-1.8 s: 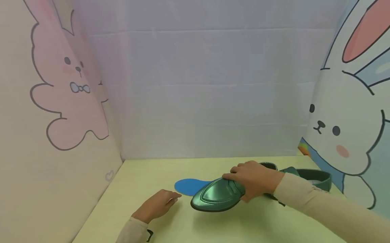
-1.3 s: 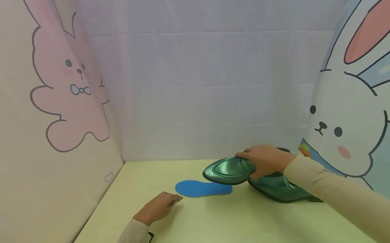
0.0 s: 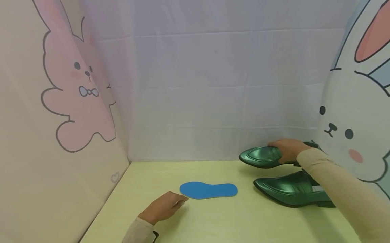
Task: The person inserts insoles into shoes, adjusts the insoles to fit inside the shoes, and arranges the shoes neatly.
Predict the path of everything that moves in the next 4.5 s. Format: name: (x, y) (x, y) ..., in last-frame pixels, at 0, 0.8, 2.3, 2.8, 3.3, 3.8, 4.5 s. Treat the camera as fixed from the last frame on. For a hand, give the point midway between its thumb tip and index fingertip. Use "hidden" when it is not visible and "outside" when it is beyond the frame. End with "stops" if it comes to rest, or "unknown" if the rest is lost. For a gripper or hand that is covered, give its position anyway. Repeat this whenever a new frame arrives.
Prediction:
green metallic loafer: (278, 155) (282, 162) (280, 165) (281, 165) (282, 165) stops
left hand: (185, 203) (186, 202) (188, 202) (187, 202) (187, 202) (186, 201) (193, 198)
right hand: (273, 155) (279, 161) (280, 165) (281, 165) (281, 165) (277, 161) (280, 184)

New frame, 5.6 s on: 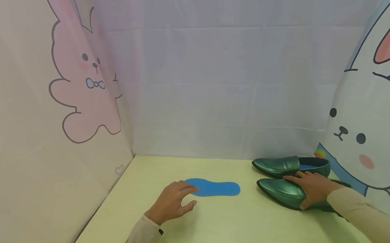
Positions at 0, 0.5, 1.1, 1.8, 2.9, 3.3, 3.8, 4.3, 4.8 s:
green metallic loafer: (300, 194) (300, 193) (293, 191) (262, 195) (221, 208) stops
left hand: (197, 197) (189, 193) (184, 192) (182, 192) (189, 186) (188, 188) (191, 192) (197, 197) (196, 208)
right hand: (291, 193) (291, 193) (278, 188) (250, 191) (211, 207) (207, 207) (206, 210) (209, 208) (235, 201)

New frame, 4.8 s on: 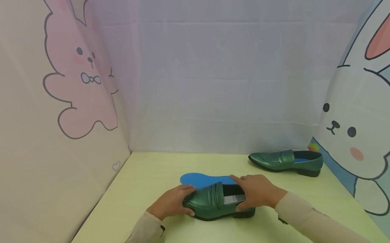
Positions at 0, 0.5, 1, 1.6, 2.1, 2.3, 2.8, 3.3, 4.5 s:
left hand: (195, 202) (192, 202) (194, 199) (227, 202) (225, 199) (225, 198) (219, 195) (214, 196) (213, 196)
right hand: (232, 194) (240, 198) stops

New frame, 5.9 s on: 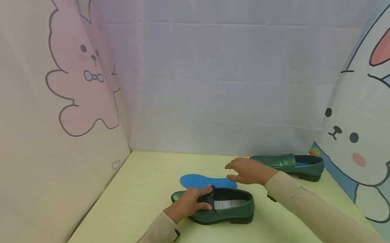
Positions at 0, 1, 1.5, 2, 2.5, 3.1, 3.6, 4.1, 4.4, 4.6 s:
blue insole: (208, 182) (208, 182) (208, 182) (207, 181) (209, 181) (211, 180) (214, 178) (224, 175) (229, 175) (234, 172)
right hand: (226, 175) (208, 175) (209, 181) (213, 183) (214, 183) (215, 183) (218, 179) (228, 175) (232, 174) (238, 172)

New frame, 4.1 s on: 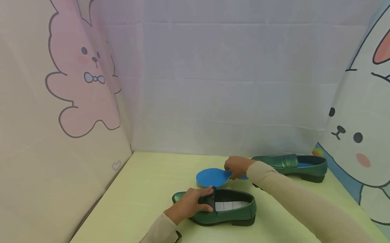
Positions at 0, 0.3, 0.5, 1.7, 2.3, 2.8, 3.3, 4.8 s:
blue insole: (224, 176) (230, 176) (235, 173) (243, 187) (235, 194) (228, 199) (223, 201) hidden
right hand: (229, 176) (233, 175) (239, 173) (254, 183) (247, 189) (238, 199) (233, 200) (221, 206)

